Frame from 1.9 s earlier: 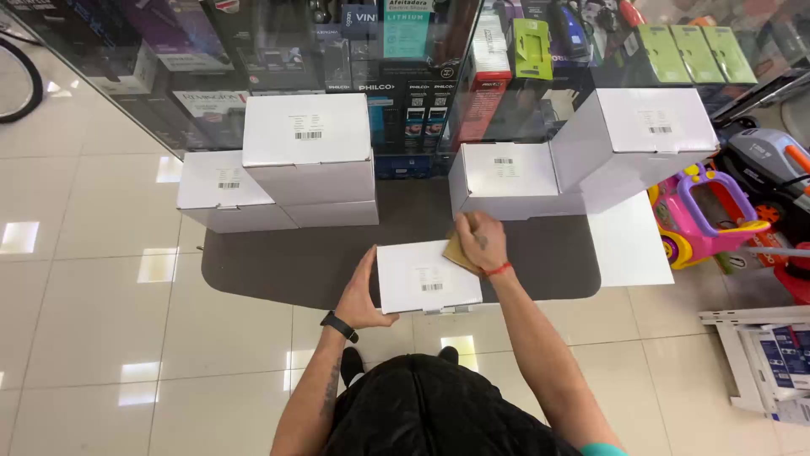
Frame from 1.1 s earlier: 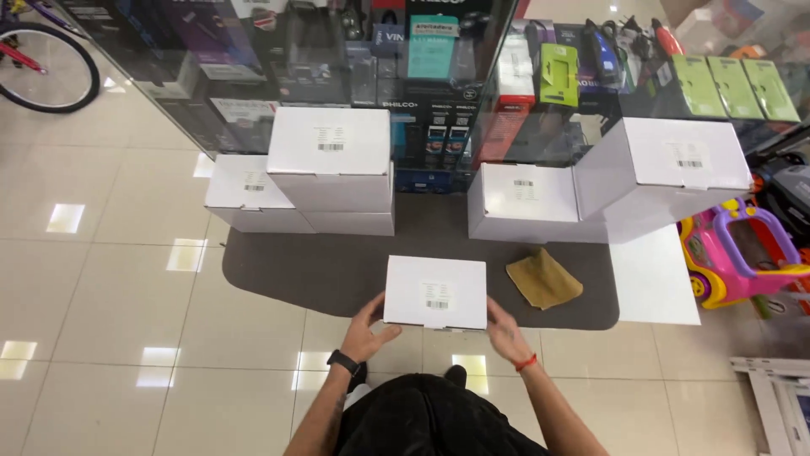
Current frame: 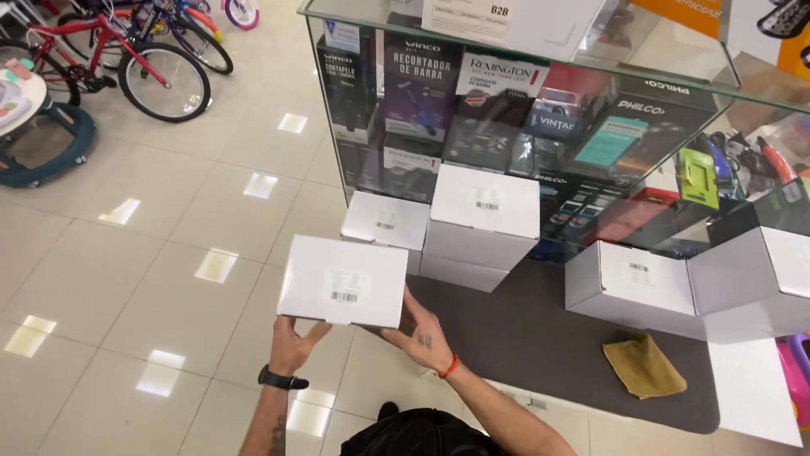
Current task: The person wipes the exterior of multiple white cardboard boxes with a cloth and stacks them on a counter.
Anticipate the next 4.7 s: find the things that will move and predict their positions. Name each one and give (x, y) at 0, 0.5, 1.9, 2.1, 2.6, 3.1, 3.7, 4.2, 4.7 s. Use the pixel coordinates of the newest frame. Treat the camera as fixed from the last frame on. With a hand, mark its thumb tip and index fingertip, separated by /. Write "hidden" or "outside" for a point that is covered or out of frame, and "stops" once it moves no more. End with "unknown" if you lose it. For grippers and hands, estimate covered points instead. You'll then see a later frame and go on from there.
tan cleaning cloth: (643, 366) (643, 366) (643, 366) (643, 366) (643, 366) (643, 366) (640, 354) (636, 366) (709, 349)
white cardboard box: (344, 281) (365, 212) (369, 188) stops
white cardboard box: (633, 285) (633, 285) (633, 285) (633, 285) (633, 285) (604, 290) (621, 300) (602, 299) (598, 338)
left hand: (332, 321)/(316, 290) (358, 252)/(328, 227) (478, 344)/(457, 317) (529, 346)/(504, 316) (613, 321)/(583, 281) (622, 343)/(573, 303) (623, 357)/(602, 288) (590, 341)/(590, 285) (595, 354)/(553, 316)
right hand: (383, 329)/(400, 279) (401, 259)/(412, 242) (547, 369)/(548, 362) (610, 359)/(623, 349) (661, 332)/(689, 317) (639, 333)/(652, 320) (629, 357)/(648, 338) (642, 387)/(642, 368) (699, 364)/(705, 343)

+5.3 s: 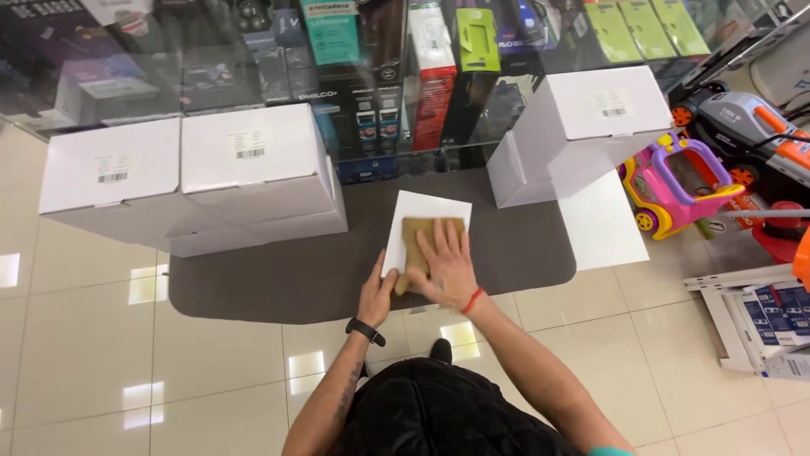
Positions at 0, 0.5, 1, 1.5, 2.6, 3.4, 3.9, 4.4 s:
tan cleaning cloth: (421, 241) (408, 260) (415, 244) (452, 223) (447, 220) (497, 237) (492, 249) (430, 247)
white cardboard box: (428, 238) (431, 242) (429, 244) (431, 246) (434, 244) (447, 246) (444, 249) (455, 246)
left hand: (393, 267)/(383, 254) (382, 273)/(384, 258) (376, 272)/(384, 257) (383, 270)/(385, 260) (393, 264)/(385, 277) (434, 286)/(403, 239) (423, 296)/(401, 225) (416, 303)/(395, 225)
right hand: (408, 270)/(417, 235) (399, 284)/(383, 255) (397, 266)/(392, 232) (427, 236)/(435, 203) (445, 202)/(459, 201) (512, 214)/(492, 223) (476, 239)/(484, 220) (400, 258)/(402, 234)

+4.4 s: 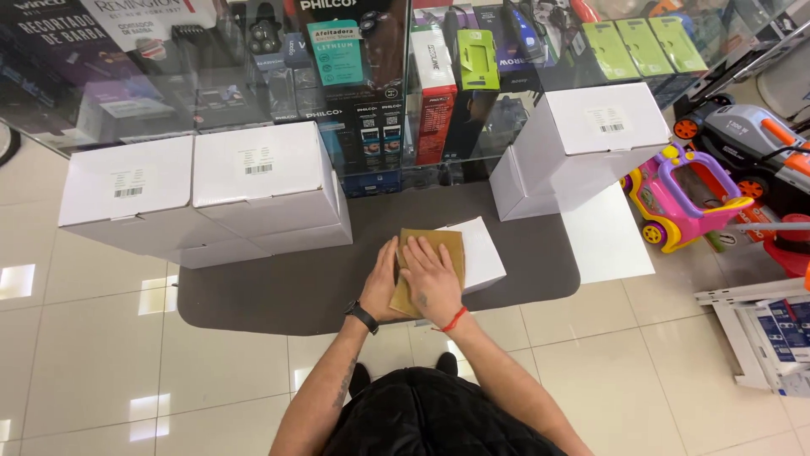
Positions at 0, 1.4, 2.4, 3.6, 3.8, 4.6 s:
tan cleaning cloth: (430, 260) (518, 264) stops
white cardboard box: (456, 258) (434, 258) (395, 266) (206, 288) (204, 287) (200, 284)
left hand: (416, 316)/(396, 238) (447, 324)/(396, 274) (387, 307)/(345, 289) (186, 317)/(150, 324) (183, 315)/(148, 322) (306, 333)/(270, 326)
right hand: (401, 271)/(403, 247) (481, 292)/(482, 270) (442, 263)/(434, 263) (227, 281)/(254, 278) (226, 276)/(253, 276) (324, 299)/(332, 294)

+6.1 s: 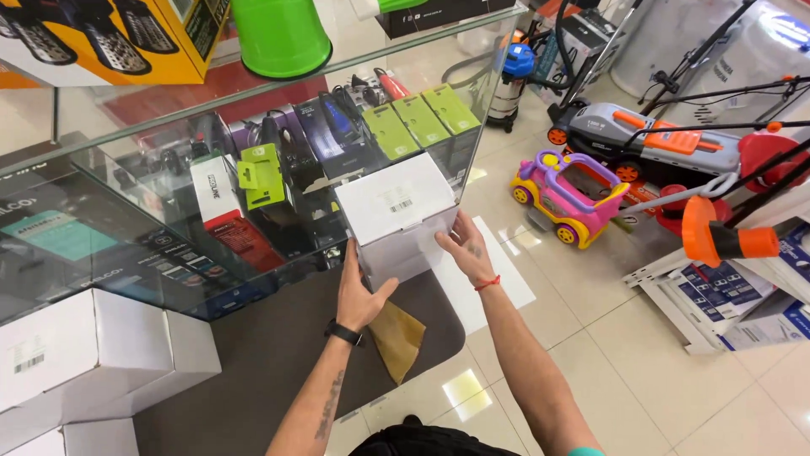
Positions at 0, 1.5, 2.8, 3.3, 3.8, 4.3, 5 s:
tan cleaning cloth: (397, 339) (397, 339) (303, 346) (223, 390) (278, 343) (266, 373) (307, 332)
white cardboard box: (397, 212) (294, 345) (300, 347) (317, 331) (310, 348) stops
left hand: (397, 279)/(350, 237) (254, 408)/(245, 393) (290, 425)/(219, 388) (292, 426)/(223, 385) (283, 433)/(219, 384) (279, 434)/(215, 384) (291, 424)/(229, 379)
right hand: (430, 234)/(451, 202) (339, 369)/(338, 337) (316, 341)/(313, 310) (217, 421)/(222, 372) (268, 352)/(275, 316) (262, 382)/(262, 346) (310, 325)/(304, 312)

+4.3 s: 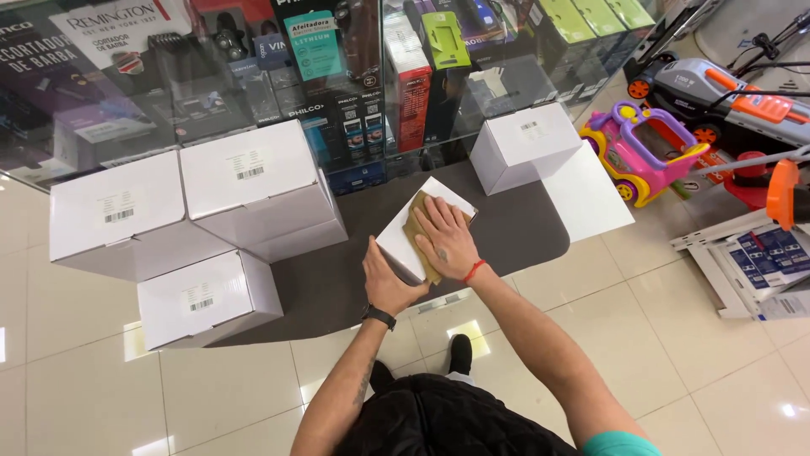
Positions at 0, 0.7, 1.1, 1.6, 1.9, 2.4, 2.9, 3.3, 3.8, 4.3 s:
tan cleaning cloth: (428, 228) (452, 205) (476, 191) (422, 225) (421, 241) (421, 202) (445, 229) (469, 223) (496, 230) (512, 223)
white cardboard box: (424, 229) (424, 230) (423, 229) (430, 236) (429, 230) (427, 235) (428, 235) (436, 238) (439, 237) (401, 263)
left hand: (428, 284)/(372, 235) (431, 281)/(385, 232) (418, 253)/(371, 246) (399, 257)/(389, 260) (398, 261)/(391, 256) (395, 263)/(388, 258) (403, 261)/(392, 263) (423, 261)/(403, 264) (441, 270)/(399, 257) (388, 312)/(371, 272)
right hand: (416, 239)/(414, 210) (451, 201)/(442, 191) (486, 183)/(478, 177) (415, 249)/(411, 228) (415, 266)/(405, 238) (405, 220)/(406, 192) (432, 254)/(434, 221) (461, 222)/(478, 200) (489, 230)/(489, 225) (478, 234)/(485, 213)

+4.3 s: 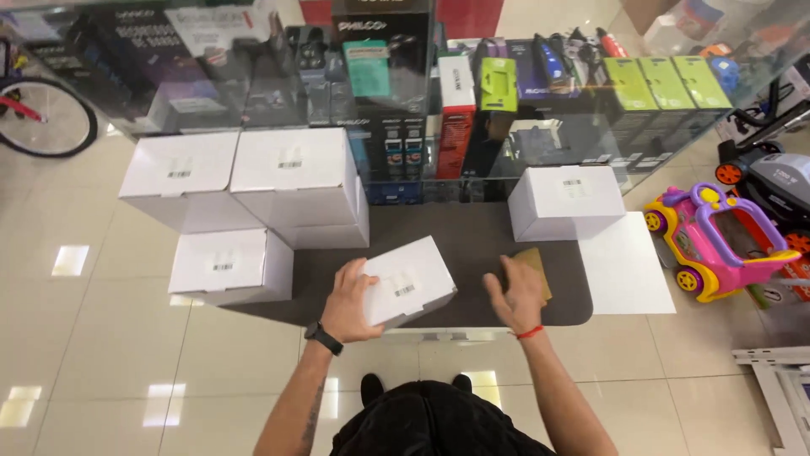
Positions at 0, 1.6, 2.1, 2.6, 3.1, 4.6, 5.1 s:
tan cleaning cloth: (533, 271) (533, 271) (523, 263) (518, 285) (549, 318) (527, 327) (518, 327)
white cardboard box: (408, 282) (317, 256) stops
white cardboard box: (566, 201) (566, 201) (566, 201) (566, 201) (572, 197) (476, 244) (461, 250)
left hand: (380, 325)/(374, 282) (336, 410)/(333, 404) (446, 341)/(447, 330) (560, 236)/(557, 173) (561, 234)/(559, 179) (470, 263)/(435, 241) (449, 265)/(431, 253)
right hand: (489, 275)/(501, 257) (396, 303)/(412, 272) (510, 288)/(530, 259) (529, 313)/(525, 284) (561, 334)/(547, 310) (531, 328)/(529, 307) (537, 328)/(538, 326)

